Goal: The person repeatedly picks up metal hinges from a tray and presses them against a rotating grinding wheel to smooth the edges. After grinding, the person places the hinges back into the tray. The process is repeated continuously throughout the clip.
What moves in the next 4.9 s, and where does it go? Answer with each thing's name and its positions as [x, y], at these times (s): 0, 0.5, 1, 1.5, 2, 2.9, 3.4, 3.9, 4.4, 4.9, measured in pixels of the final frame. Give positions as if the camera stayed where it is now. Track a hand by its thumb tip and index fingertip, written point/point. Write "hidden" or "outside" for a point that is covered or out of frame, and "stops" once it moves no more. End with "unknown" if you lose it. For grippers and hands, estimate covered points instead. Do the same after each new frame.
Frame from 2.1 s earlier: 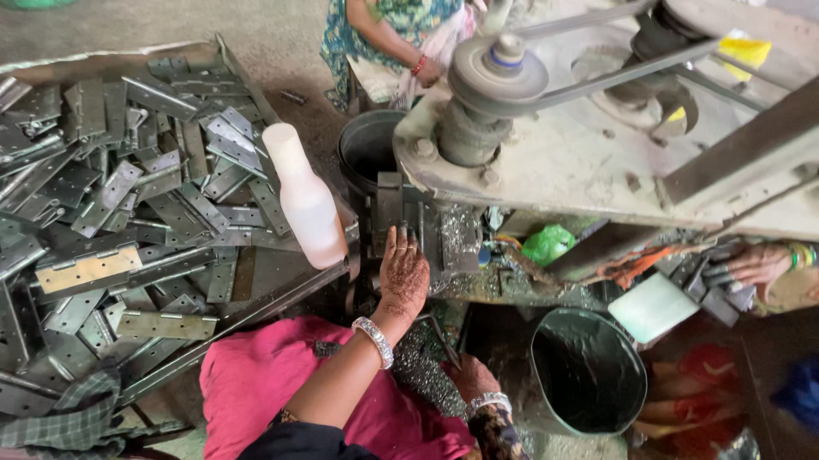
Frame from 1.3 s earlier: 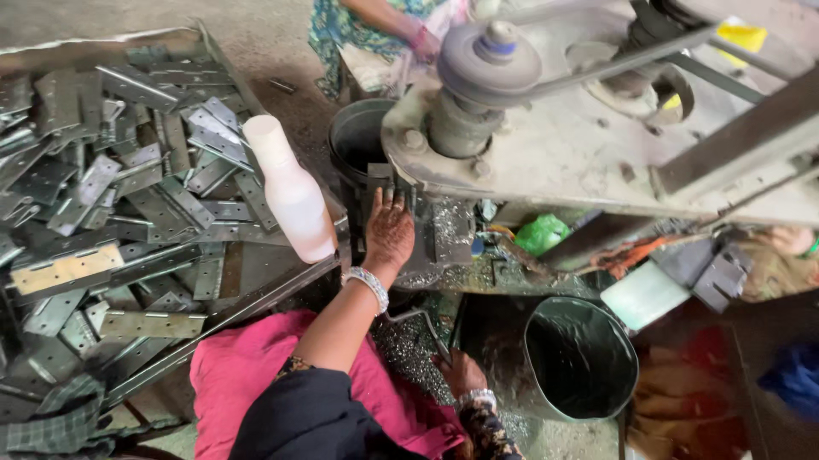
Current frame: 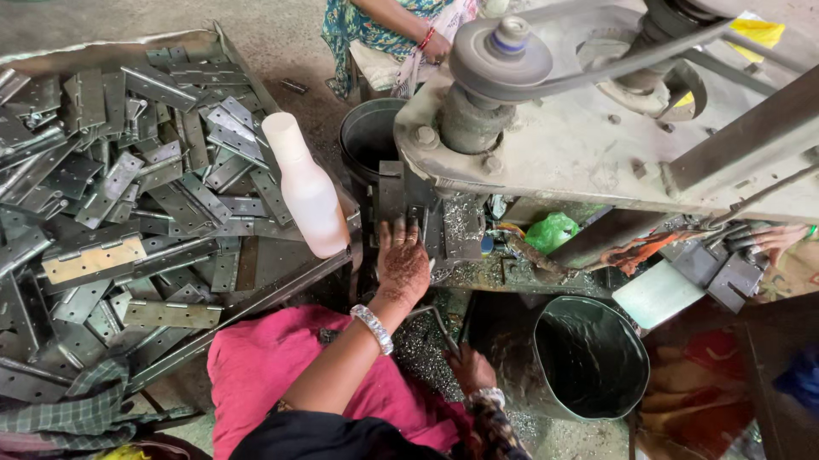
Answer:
steel hinge: [416, 217] [417, 213] [421, 200] [399, 198] [413, 198] [413, 198] [413, 198] [413, 198] hidden hidden
steel hinges, small stack: hidden hidden hidden hidden hidden [202, 273] [354, 285] [426, 254] [421, 232] [418, 229]
left hand: [435, 264]/[420, 235] [433, 248]/[418, 223] [429, 236]/[425, 222] [408, 251]/[401, 232] [219, 276]/[181, 262] [210, 265]/[204, 270] [335, 280]/[336, 251] [435, 285]/[417, 261] [429, 270]/[418, 258] [424, 265]/[418, 249]

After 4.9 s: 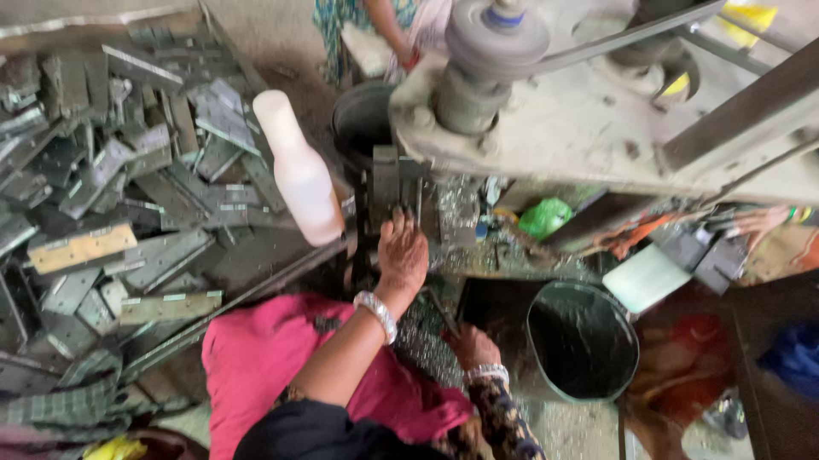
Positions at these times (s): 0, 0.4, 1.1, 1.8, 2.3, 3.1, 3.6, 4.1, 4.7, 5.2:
steel hinges, small stack: [412, 211] [415, 207] [410, 207] [417, 183] [414, 187] [409, 173] [422, 204] [418, 216] [417, 205] [414, 193]
left hand: [419, 247]/[412, 231] [422, 252]/[416, 240] [414, 251]/[406, 235] [417, 221]/[414, 207] [417, 222]/[414, 207] [412, 200]/[408, 184] [441, 233]/[444, 224] [431, 259]/[414, 226] [428, 247]/[414, 218] [428, 236]/[413, 217]
right hand: [443, 337]/[461, 338] [442, 338]/[460, 339] [447, 333]/[464, 334] [444, 327]/[463, 333] [446, 329]/[458, 330] [444, 332]/[461, 333] [445, 315]/[463, 311] [444, 321]/[464, 311] [447, 331]/[460, 336] [441, 331]/[456, 338]

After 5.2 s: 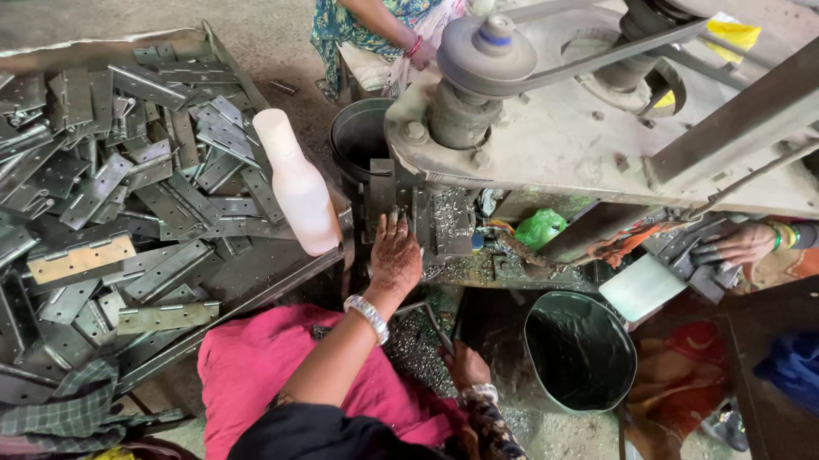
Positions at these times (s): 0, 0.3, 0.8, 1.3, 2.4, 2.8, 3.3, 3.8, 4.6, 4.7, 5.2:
bent metal lever handle: [442, 335] [445, 323] [443, 335] [441, 333] [449, 321] [447, 316] [441, 336] [442, 339] [437, 340] [442, 339] [443, 316]
steel hinges, small stack: hidden hidden hidden hidden [316, 260] [414, 242] [410, 229] [408, 219] [404, 200] [407, 198] [412, 233]
left hand: [421, 250]/[407, 232] [418, 235]/[410, 224] [408, 209]/[406, 198] [320, 295]/[319, 287] [292, 250]/[294, 237] [417, 273]/[413, 254] [417, 264]/[408, 254] [416, 261]/[408, 243] [413, 221]/[406, 209] [414, 220]/[407, 209] [417, 265]/[420, 257]
right hand: [437, 344]/[452, 351] [447, 343]/[462, 350] [446, 346]/[459, 353] [456, 330]/[463, 323] [459, 316]/[465, 311] [451, 317]/[465, 309] [438, 344]/[452, 348] [436, 358]/[452, 359] [438, 349]/[447, 354] [437, 356]/[445, 363] [451, 316]/[462, 310]

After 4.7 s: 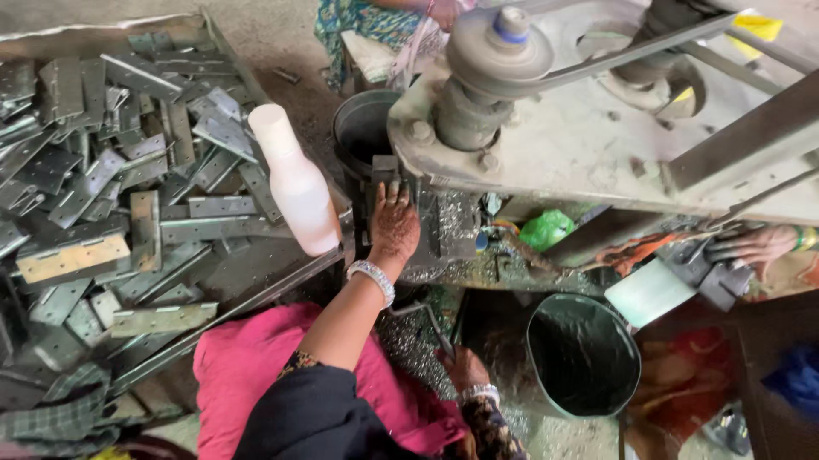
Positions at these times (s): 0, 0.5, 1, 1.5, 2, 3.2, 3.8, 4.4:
bent metal lever handle: [442, 335] [443, 313] [450, 315] [443, 328] [443, 329] [450, 328] [443, 330] [443, 322]
steel hinges, small stack: [408, 192] [411, 227] [412, 242] [413, 218] [411, 214] [419, 183] [410, 191] [410, 191]
left hand: [415, 215]/[408, 203] [417, 261]/[421, 253] [416, 272]/[407, 248] [424, 260]/[410, 241] [421, 249]/[412, 226] [425, 215]/[420, 197] [359, 274]/[349, 264] [220, 268]/[203, 246]
right hand: [436, 352]/[444, 358] [451, 313]/[463, 307] [450, 318]/[463, 309] [444, 336]/[458, 341] [445, 345]/[461, 346] [446, 334]/[462, 339] [444, 343]/[457, 341] [439, 336]/[457, 331]

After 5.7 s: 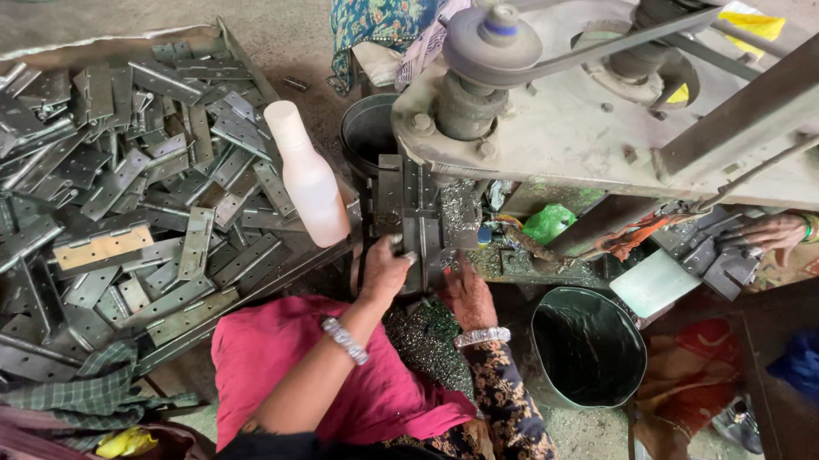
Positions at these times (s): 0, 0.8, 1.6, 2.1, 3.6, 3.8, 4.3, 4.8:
bent metal lever handle: [450, 284] [449, 327] [450, 327] [448, 326] [454, 315] [454, 312] [451, 319] [455, 322]
steel hinges, small stack: [421, 249] [418, 215] [417, 195] [414, 184] [419, 208] [420, 208] [420, 200] [424, 185]
left hand: [414, 253]/[405, 236] [428, 246]/[419, 229] [427, 230]/[420, 210] [416, 207]/[414, 195] [424, 246]/[418, 232] [424, 242]/[419, 230] [425, 239]/[419, 221] [431, 230]/[425, 214]
right hand: [445, 275]/[458, 251] [445, 343]/[459, 341] [451, 336]/[456, 342] [445, 336]/[456, 343] [452, 327]/[468, 329] [454, 331]/[468, 340] stops

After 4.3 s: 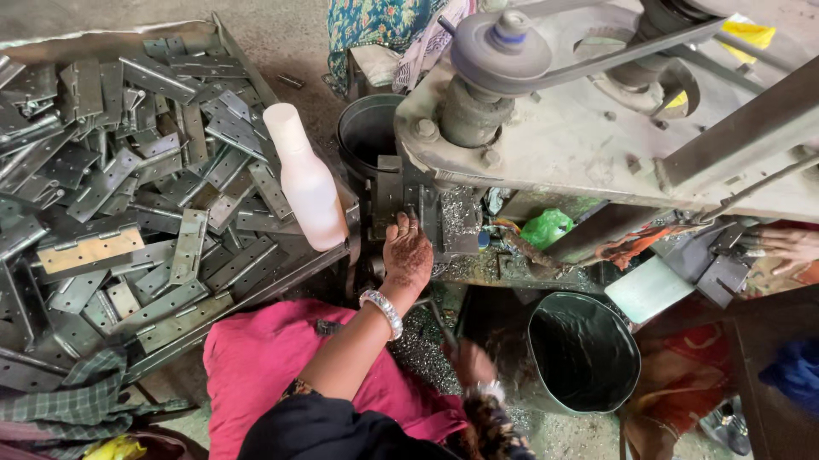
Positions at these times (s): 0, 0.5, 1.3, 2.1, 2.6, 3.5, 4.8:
steel hinges, small stack: hidden hidden [231, 273] [229, 269] [321, 275] [416, 224] [417, 194]
left hand: [420, 247]/[414, 229] [425, 239]/[420, 222] [305, 282]/[305, 265] [262, 284]/[240, 243] [301, 269]/[310, 255] [424, 262]/[414, 247] [422, 233]/[417, 217]

